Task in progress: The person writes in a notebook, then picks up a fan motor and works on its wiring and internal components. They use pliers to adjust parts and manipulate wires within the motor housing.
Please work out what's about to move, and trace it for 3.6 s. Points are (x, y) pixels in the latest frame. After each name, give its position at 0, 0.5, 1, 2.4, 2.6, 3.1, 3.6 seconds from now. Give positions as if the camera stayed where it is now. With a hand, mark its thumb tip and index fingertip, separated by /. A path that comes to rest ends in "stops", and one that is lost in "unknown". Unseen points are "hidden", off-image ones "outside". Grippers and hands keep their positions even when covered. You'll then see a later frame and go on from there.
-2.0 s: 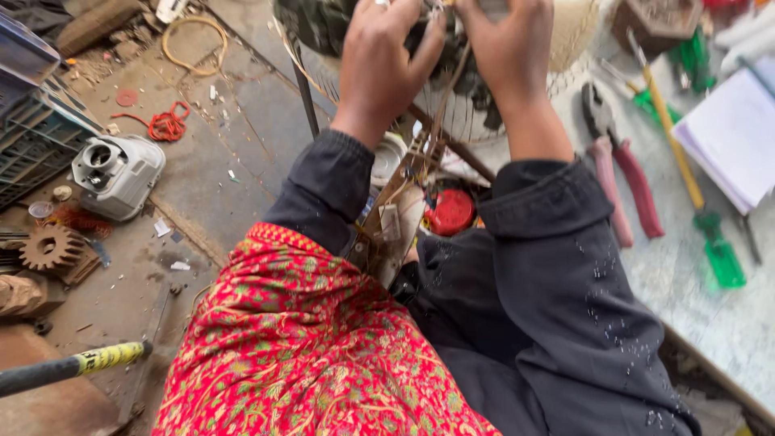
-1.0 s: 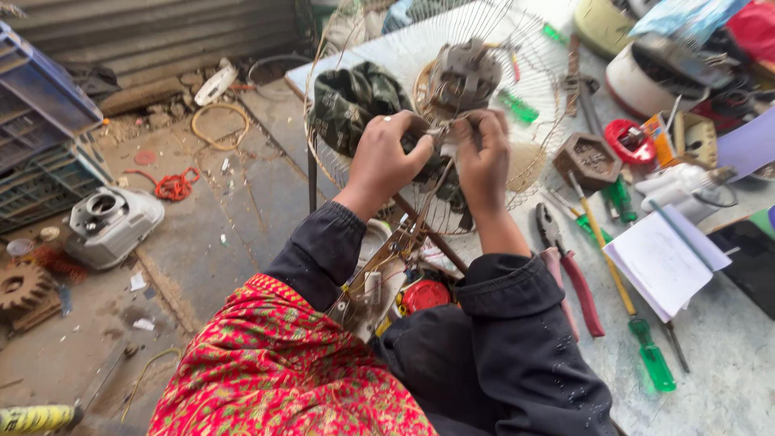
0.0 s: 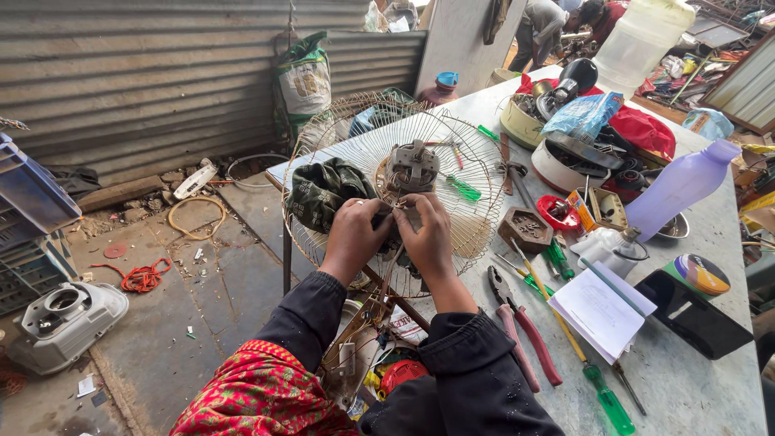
left hand: (391, 216)/(386, 212) (393, 218)/(388, 211) (393, 216)/(388, 210) (400, 225)/(390, 225) (399, 218)/(386, 219) (394, 225)/(383, 220) (380, 217)/(369, 209)
right hand: (398, 211)/(406, 202) (396, 212)/(409, 201) (397, 210)/(408, 201) (408, 212)/(413, 212) (406, 204)/(413, 202) (404, 202)/(409, 201) (414, 199)/(415, 199)

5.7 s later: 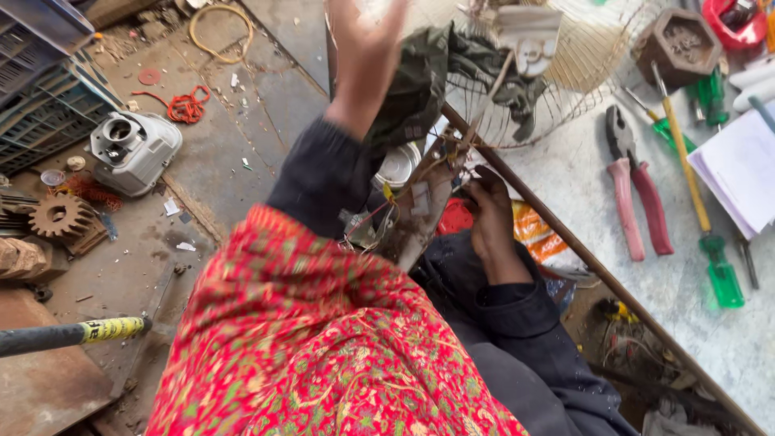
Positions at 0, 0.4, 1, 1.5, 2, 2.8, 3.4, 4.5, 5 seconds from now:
table fan with wire grille and exposed motor: (515, 42) (508, 39) (511, 34) (514, 45) (502, 26) outside outside outside outside
dark green camouflage cloth: hidden (409, 95) (402, 102) (493, 73) stops
right hand: (476, 185)/(479, 170) (469, 167)/(477, 143) (461, 186)/(472, 159) (460, 204)/(475, 174) (453, 234)/(461, 202) (501, 8)/outside (486, 28)/outside (486, 7)/outside (482, 14)/(489, 6)

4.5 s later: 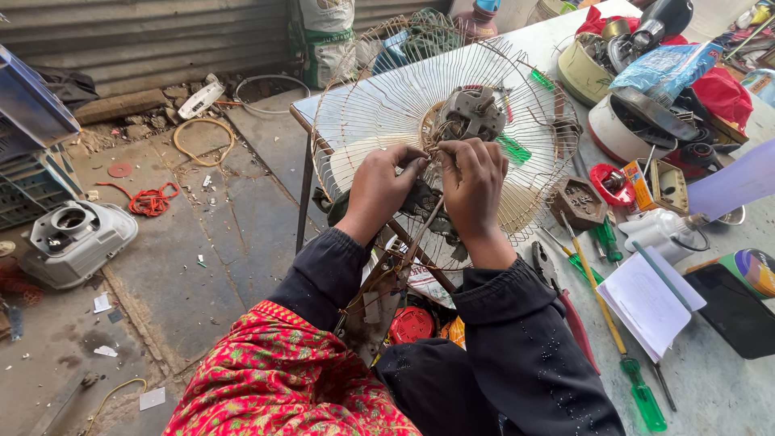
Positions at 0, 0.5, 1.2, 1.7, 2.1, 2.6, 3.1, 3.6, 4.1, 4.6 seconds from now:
table fan with wire grille and exposed motor: (451, 139) (450, 137) (455, 139) (455, 138) (453, 140) (445, 138) (447, 134) (448, 139) (440, 160) (460, 146)
left hand: (421, 160)/(422, 157) (428, 168)/(421, 161) (426, 167)/(416, 167) (426, 172)/(419, 161) (430, 176)/(418, 171) (427, 170)/(419, 169) (425, 170)/(412, 182) (426, 182)/(416, 190) (411, 203)/(406, 206) (398, 174)/(400, 149)
right hand: (438, 153)/(443, 147) (435, 157)/(440, 152) (433, 165)/(439, 148) (431, 167)/(436, 141) (442, 167)/(436, 137) (442, 133)/(463, 90) (432, 110)/(445, 81) (444, 106)/(450, 81) (453, 111)/(460, 89) (483, 163)/(512, 140)

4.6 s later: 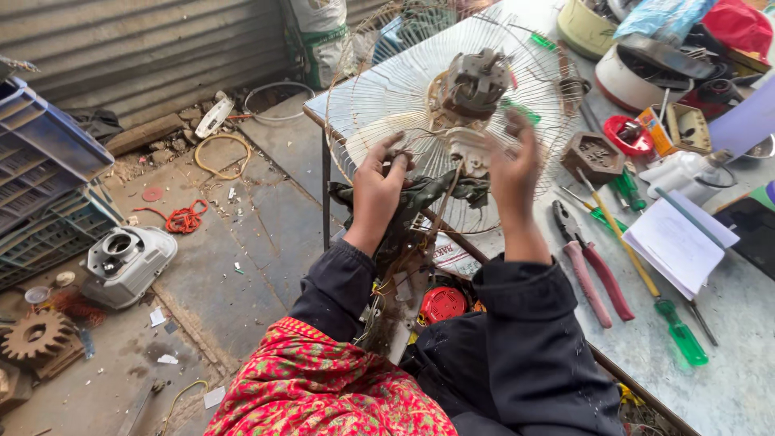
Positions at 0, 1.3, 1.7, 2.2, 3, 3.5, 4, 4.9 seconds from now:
left hand: (404, 157)/(402, 133) (387, 132)/(381, 99) (381, 127)/(370, 99) (413, 163)/(399, 158) (358, 195)/(370, 188) (400, 149)/(393, 151) (371, 190)/(365, 182) (383, 271)/(371, 276)
right hand: (485, 135)/(510, 108) (448, 219)/(442, 208) (458, 218)/(447, 194) (451, 187)/(446, 173) (436, 132)/(433, 128) (432, 139)/(433, 132) (427, 140)/(427, 138) (418, 140)/(427, 143)

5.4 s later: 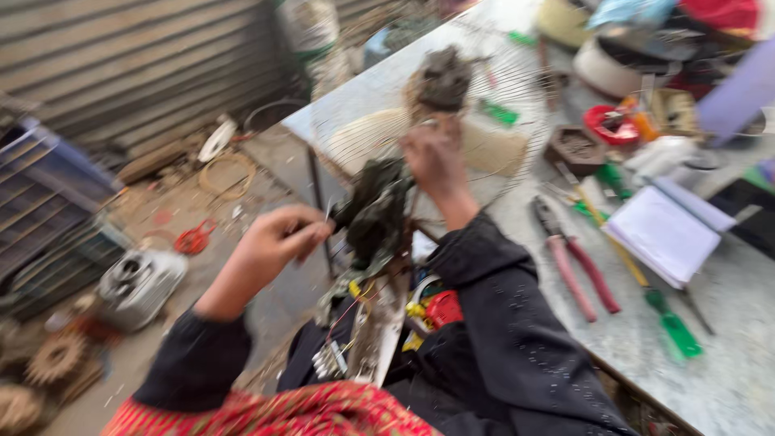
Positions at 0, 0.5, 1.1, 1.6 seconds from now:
left hand: (322, 232)/(329, 231) (401, 158)/(404, 146) (404, 165)/(391, 154) (388, 197)/(378, 211)
right hand: (404, 140)/(408, 139) (408, 142)/(408, 140) (395, 150)/(397, 145) (381, 175)/(381, 174)

